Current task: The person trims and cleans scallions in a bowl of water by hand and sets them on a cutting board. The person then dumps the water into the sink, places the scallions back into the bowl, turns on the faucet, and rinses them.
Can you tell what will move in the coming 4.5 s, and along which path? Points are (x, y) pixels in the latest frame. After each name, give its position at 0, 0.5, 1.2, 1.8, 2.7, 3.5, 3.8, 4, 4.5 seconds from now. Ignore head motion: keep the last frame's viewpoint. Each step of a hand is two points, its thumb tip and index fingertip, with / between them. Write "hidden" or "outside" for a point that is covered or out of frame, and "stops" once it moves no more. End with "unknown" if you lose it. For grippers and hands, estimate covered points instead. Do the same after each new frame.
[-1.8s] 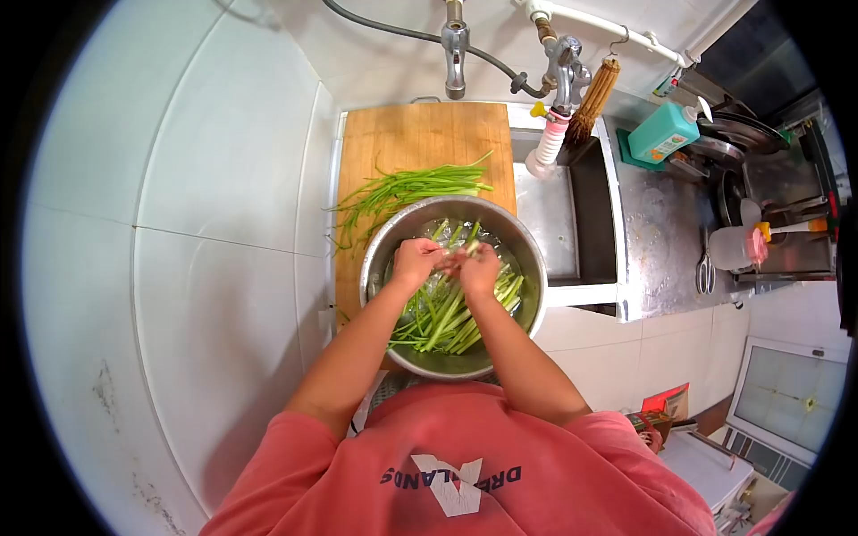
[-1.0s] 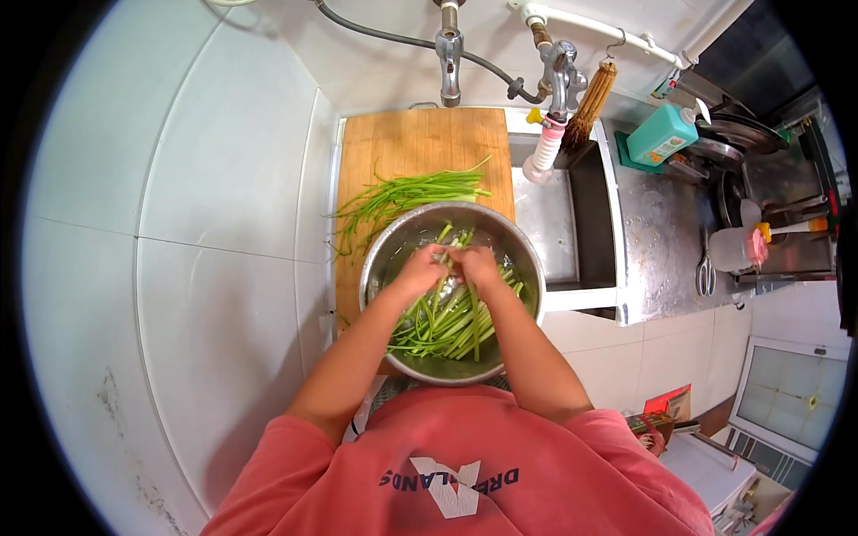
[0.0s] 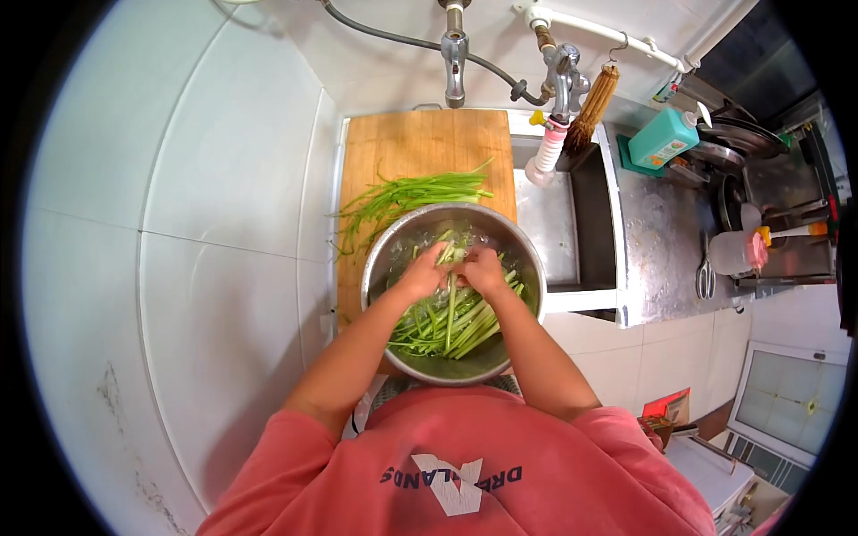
small bunch of pale green scallion stalks: (452, 277) (450, 281) (430, 263) (453, 275) (443, 266) (447, 267) (442, 256) (446, 245) (449, 246)
left hand: (446, 261)/(444, 257) (438, 264)/(431, 259) (433, 262)/(420, 243) (438, 272)/(434, 262) (450, 270)/(454, 281) (438, 263)/(430, 266) (441, 263)/(437, 261) (449, 255)/(446, 244) (450, 258)/(448, 250)
right hand: (453, 263)/(463, 262) (448, 267)/(459, 270) (470, 257)/(479, 242) (481, 252)/(488, 256) (449, 253)/(451, 244) (463, 264)/(466, 248) (453, 257)/(453, 238) (455, 236)/(459, 228) (467, 236)/(468, 230)

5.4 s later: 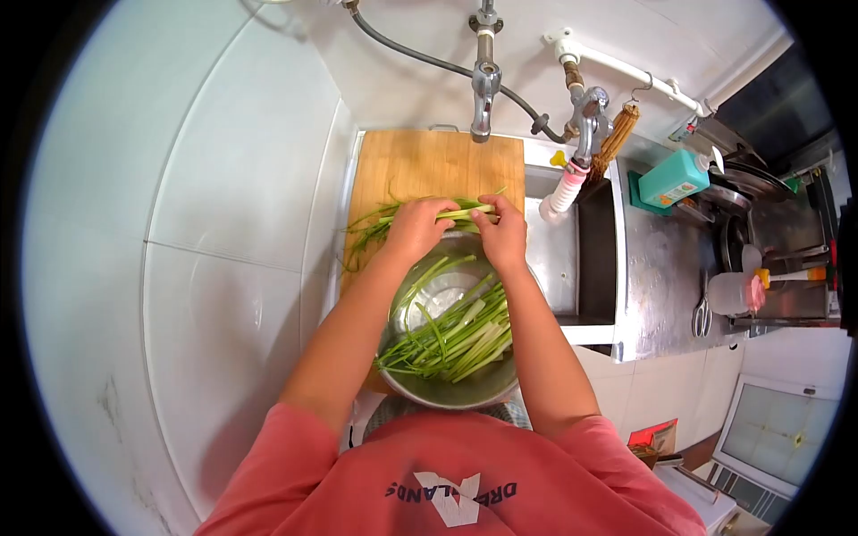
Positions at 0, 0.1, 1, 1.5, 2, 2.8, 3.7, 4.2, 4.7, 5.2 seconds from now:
small bunch of thick white-ended scallion stalks: hidden hidden hidden hidden (467, 318) (448, 302) (454, 306) (445, 302) (447, 299) (464, 301)
left hand: (452, 224)/(453, 208) (451, 218)/(452, 205) (430, 226)/(426, 208) (429, 219)/(426, 196) (460, 326)/(453, 321) (445, 289)/(440, 291) (446, 316)/(447, 330) (446, 303)/(444, 315) (446, 290)/(436, 288) (466, 309)/(455, 304)
right hand: (475, 214)/(482, 204) (473, 209)/(481, 199) (478, 232)/(484, 227) (502, 216)/(505, 211) (485, 310)/(486, 302) (452, 277)/(460, 285) (474, 276)/(475, 280) (461, 282)/(461, 288) (492, 305)/(495, 299) (498, 309)/(503, 299)

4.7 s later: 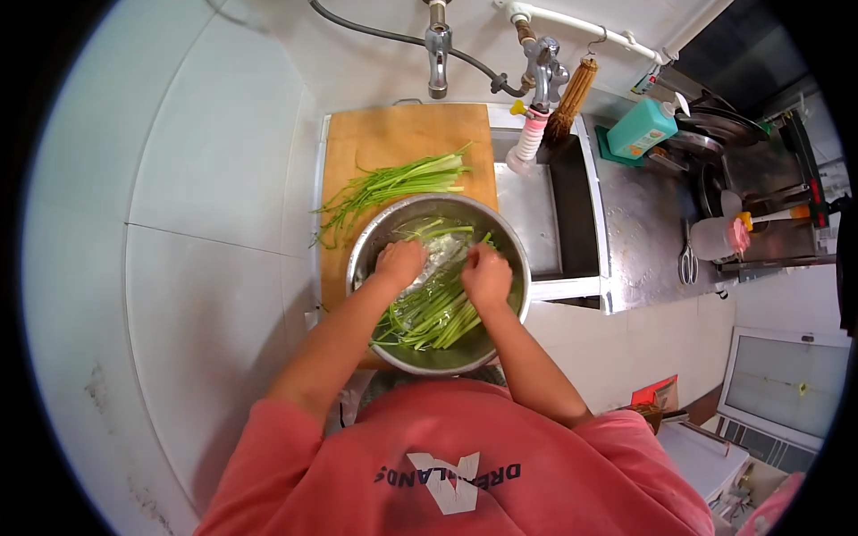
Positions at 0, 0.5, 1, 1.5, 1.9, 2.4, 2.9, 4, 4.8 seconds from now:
left hand: (424, 254)/(415, 254) (447, 271)/(434, 268) (451, 275)/(441, 269) (439, 263)/(435, 262) (431, 260)/(434, 256) (435, 254)/(433, 266) (431, 253)/(428, 259) (423, 276)/(425, 267) (425, 268)/(423, 266)
right hand: (472, 263)/(474, 257) (479, 267)/(482, 256) (464, 261)/(471, 248) (463, 247)/(474, 234) (450, 240)/(454, 241) (451, 239)/(448, 245) (437, 246)/(435, 252) (437, 253)/(440, 257) (438, 265)/(440, 261)

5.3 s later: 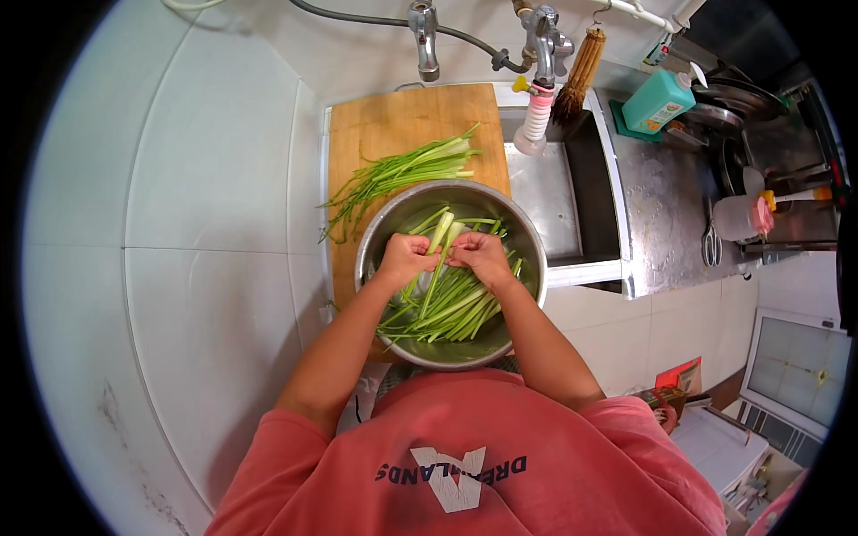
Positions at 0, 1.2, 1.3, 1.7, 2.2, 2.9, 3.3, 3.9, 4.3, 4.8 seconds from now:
left hand: (439, 257)/(439, 254) (444, 248)/(437, 253) (444, 247)/(435, 254) (445, 254)/(447, 253) (440, 267)/(444, 254) (438, 261)/(440, 246) (437, 255)/(439, 243) (445, 252)/(440, 246) (437, 257)/(431, 267) (443, 258)/(438, 273)
right hand: (451, 252)/(451, 246) (455, 238)/(454, 246) (456, 238)/(455, 247) (457, 241)/(458, 250) (457, 241)/(459, 247) (449, 251)/(456, 245) (449, 249)/(455, 247) (455, 238)/(461, 244) (457, 234)/(459, 228) (462, 234)/(462, 227)

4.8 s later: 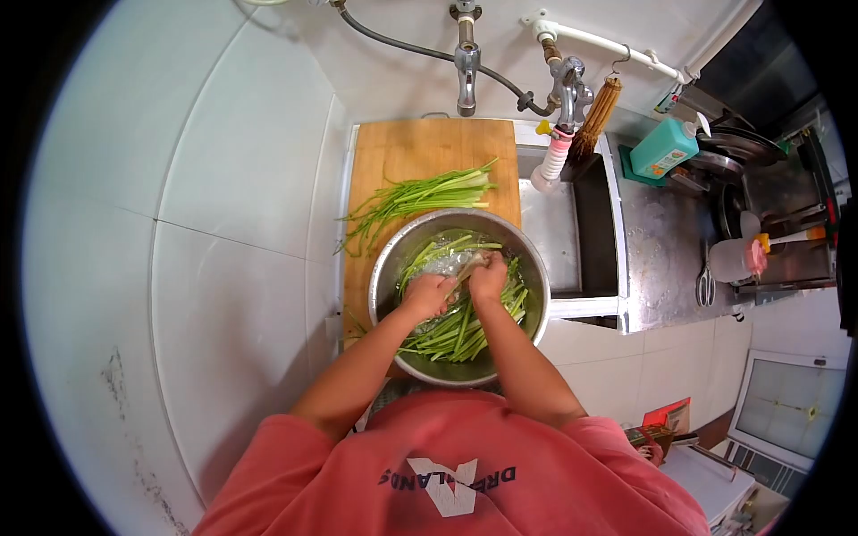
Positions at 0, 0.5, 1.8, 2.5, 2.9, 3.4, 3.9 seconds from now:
small bunch of thick white-ended scallion stalks: (457, 277) (449, 269) (454, 265) (440, 233) (439, 194) stops
bunch of thin green scallion stalks: hidden hidden (444, 246) (444, 246) (444, 246) (444, 246) (467, 266)
left hand: (454, 281)/(447, 295) (435, 276)/(427, 270) (444, 275)/(452, 258) (435, 248)/(441, 228) (431, 205)/(434, 190) (468, 301)/(459, 286) (461, 278)/(451, 277)
right hand: (473, 261)/(473, 254) (470, 265)/(473, 256) (480, 264)/(475, 253) (494, 232)/(485, 240) (484, 258)/(482, 257) (504, 274)/(502, 277) (483, 266)/(487, 269)

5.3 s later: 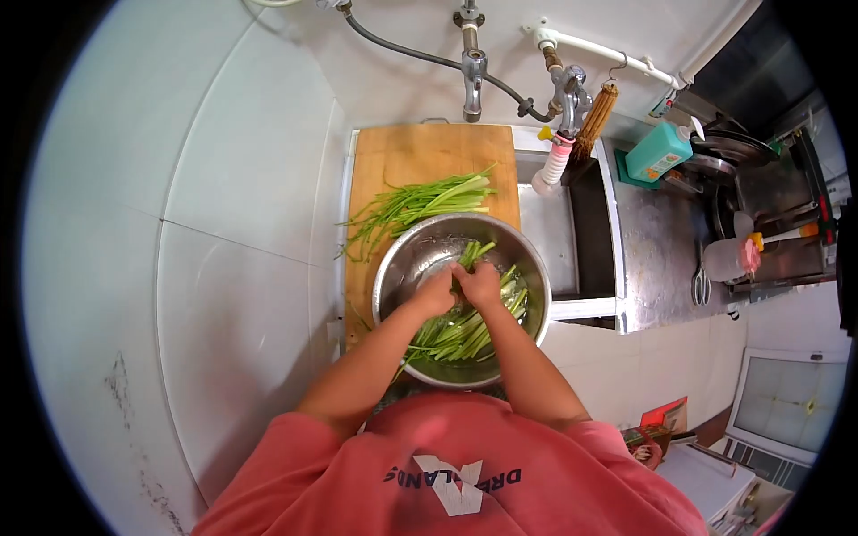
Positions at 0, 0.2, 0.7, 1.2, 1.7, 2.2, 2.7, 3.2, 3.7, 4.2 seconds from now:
bunch of thin green scallion stalks: (457, 271) (458, 277) (468, 288) (468, 274) (455, 275) (462, 276) (459, 270) (462, 278) stops
left hand: (461, 293)/(447, 277) (461, 290)/(448, 291) (432, 331)/(425, 329) (451, 297)/(446, 280) (445, 289)/(442, 276) (451, 295)/(445, 278) (459, 281)/(447, 273) (432, 294)/(430, 275) (458, 298)/(434, 277) (452, 304)/(443, 289)
right hand: (457, 264)/(470, 273) (470, 257)/(480, 272) (466, 261)/(472, 268) (466, 271)/(473, 272) (472, 275)/(471, 263) (482, 277)/(483, 265) (474, 279)/(470, 269) (491, 268)/(487, 247) (475, 273)/(470, 256) (487, 278)/(486, 263)

